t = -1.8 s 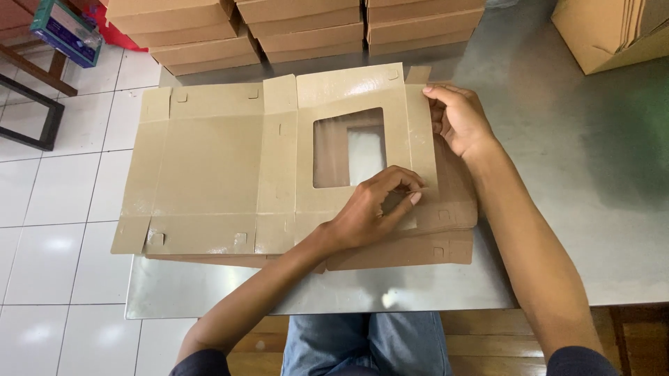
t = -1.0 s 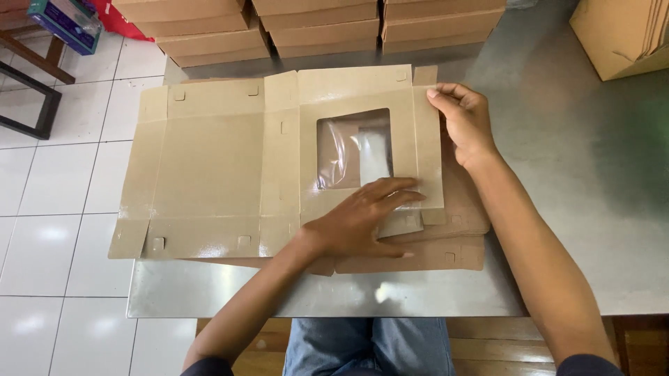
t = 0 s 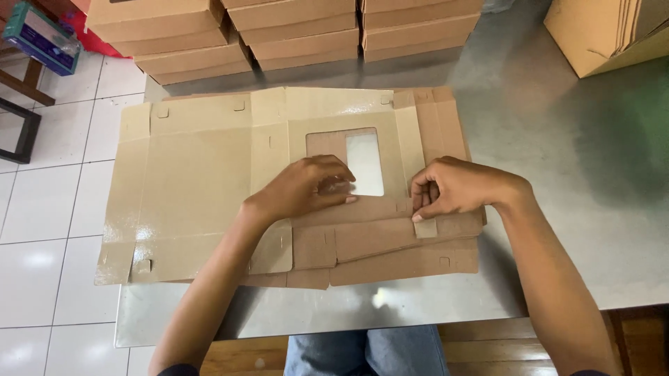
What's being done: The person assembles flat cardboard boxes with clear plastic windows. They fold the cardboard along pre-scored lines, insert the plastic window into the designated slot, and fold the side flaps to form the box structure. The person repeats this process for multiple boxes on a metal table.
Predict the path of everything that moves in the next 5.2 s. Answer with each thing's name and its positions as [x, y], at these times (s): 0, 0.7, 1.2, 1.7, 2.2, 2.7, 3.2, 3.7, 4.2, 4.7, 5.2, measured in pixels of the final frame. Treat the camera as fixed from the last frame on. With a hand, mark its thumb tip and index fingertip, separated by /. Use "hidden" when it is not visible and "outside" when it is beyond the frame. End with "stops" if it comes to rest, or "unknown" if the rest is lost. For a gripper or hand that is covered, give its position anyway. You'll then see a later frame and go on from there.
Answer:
left hand: [349, 200]/[354, 184] [338, 199]/[340, 175] [336, 202]/[336, 155] [329, 199]/[320, 129] [334, 201]/[325, 132] [338, 202]/[332, 143] [338, 202]/[332, 145] [337, 202]/[332, 145] [327, 194]/[329, 147] [337, 201]/[332, 147] [339, 201]/[334, 148]
right hand: [419, 218]/[422, 215] [409, 212]/[417, 192] [367, 217]/[381, 167] [301, 224]/[315, 130] [314, 224]/[337, 131] [390, 218]/[433, 131] [396, 220]/[429, 133] [327, 229]/[345, 128] [282, 230]/[293, 133] [365, 219]/[403, 128] [401, 219]/[441, 148]

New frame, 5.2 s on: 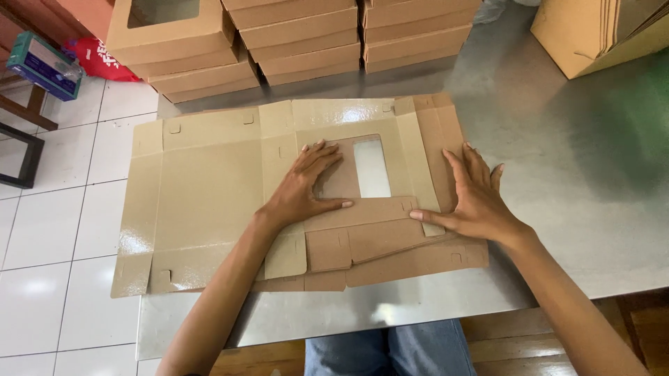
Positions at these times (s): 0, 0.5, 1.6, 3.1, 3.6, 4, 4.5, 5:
flat cardboard box blank with window: [280, 184] [281, 186] [280, 188] [296, 221] [294, 218] stops
left hand: [350, 207]/[343, 156] [350, 207]/[344, 156] [345, 204]/[340, 160] [392, 281]/[386, 248] [368, 217]/[367, 163] [365, 217]/[366, 181] [365, 217]/[362, 175] [365, 216]/[369, 176]
right hand: [411, 220]/[444, 152] [408, 219]/[443, 147] [311, 236]/[328, 150] [383, 153]/[387, 144] [383, 168]/[388, 165] [409, 155]/[404, 148] [406, 151]/[402, 146] [400, 135]/[405, 135]

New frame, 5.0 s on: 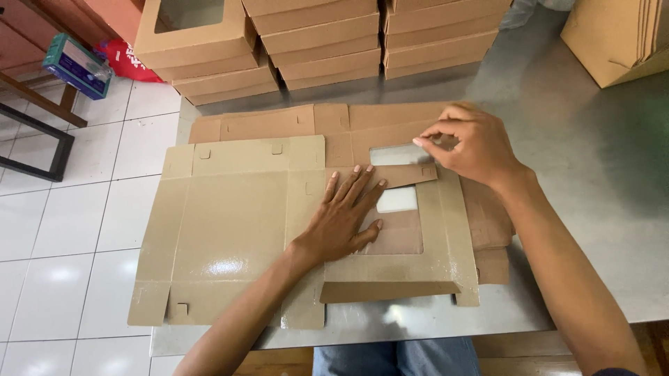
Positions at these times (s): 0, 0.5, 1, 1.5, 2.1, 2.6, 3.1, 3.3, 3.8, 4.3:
right hand: [420, 144]/[425, 144] [424, 170]/[430, 168] [434, 168]/[437, 163] [397, 170]/[417, 170] [334, 172]/[353, 171] [364, 169]/[383, 168] [422, 168]/[445, 173] [437, 167]/[461, 172] [392, 168]/[416, 170] [332, 169]/[354, 168]

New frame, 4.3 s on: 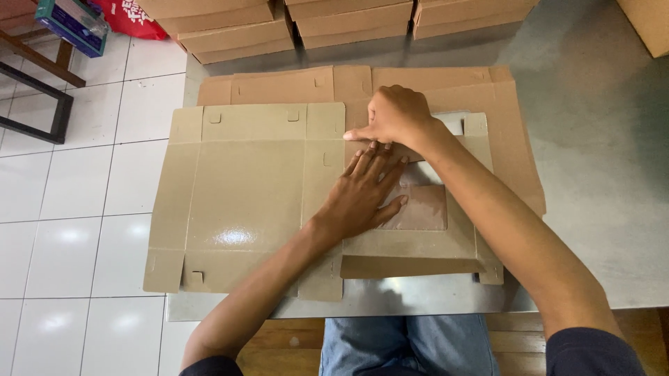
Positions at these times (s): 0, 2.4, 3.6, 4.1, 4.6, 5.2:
flat cardboard box blank with window: [323, 195] [325, 192] [334, 210] [378, 175] [364, 149] [355, 227]
left hand: [406, 198]/[405, 162] [406, 198]/[405, 160] [357, 176]/[360, 160] outside/[327, 362] outside/[249, 356] [455, 154]/[429, 40]

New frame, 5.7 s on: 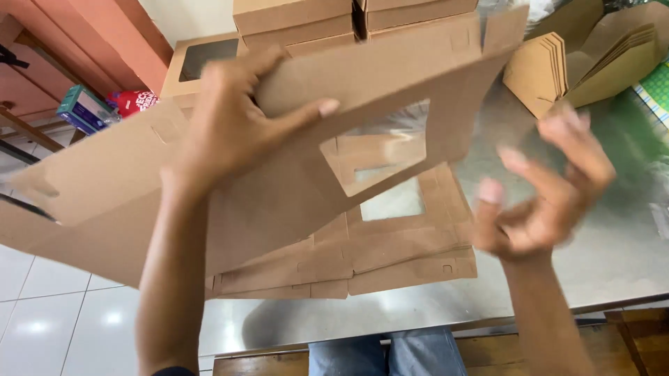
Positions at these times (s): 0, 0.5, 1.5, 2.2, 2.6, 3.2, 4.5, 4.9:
flat cardboard box blank with window: [251, 198] [246, 201] [317, 213] [309, 201] stops
left hand: [335, 106]/[299, 94] [324, 88]/[314, 80] [368, 204]/[363, 185] [364, 251]/[369, 237] [355, 223]/[361, 225] [366, 233]/[371, 218] [359, 227]/[372, 221] [360, 226]/[372, 222]
right hand: [492, 182]/[500, 159] [397, 223]/[396, 195] [404, 238]/[406, 261] [390, 267]/[392, 269] [388, 221]/[386, 212] [387, 222]/[386, 202] [413, 228]/[412, 158] [387, 227]/[400, 160]

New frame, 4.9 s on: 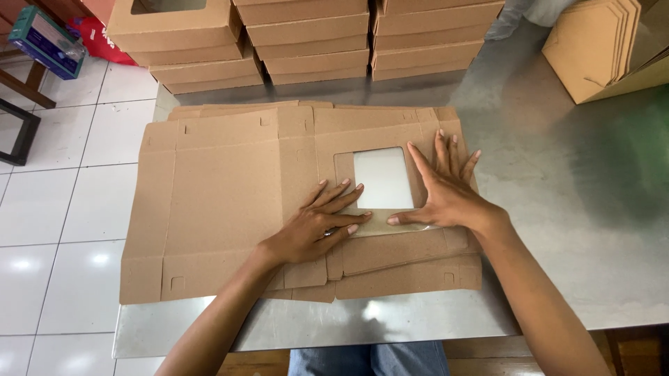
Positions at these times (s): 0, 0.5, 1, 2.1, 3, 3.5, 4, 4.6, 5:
flat cardboard box blank with window: [299, 193] [298, 195] [296, 192] [297, 194] [294, 191] [297, 195] [297, 196] [284, 204] [287, 204]
left hand: [356, 229]/[370, 223] [350, 216]/[366, 221] [347, 215]/[358, 220] [350, 243]/[359, 204] [337, 233]/[331, 168] [343, 240]/[332, 168] [343, 241]/[336, 169] [342, 267]/[337, 270] [347, 286]/[350, 261]
right hand: [387, 228]/[409, 146] [361, 228]/[384, 140] [341, 231]/[340, 167] [426, 227]/[428, 150] [326, 279]/[324, 243] [360, 273]/[351, 229] [403, 275]/[403, 229] [415, 235]/[406, 225] [380, 174]/[377, 151]

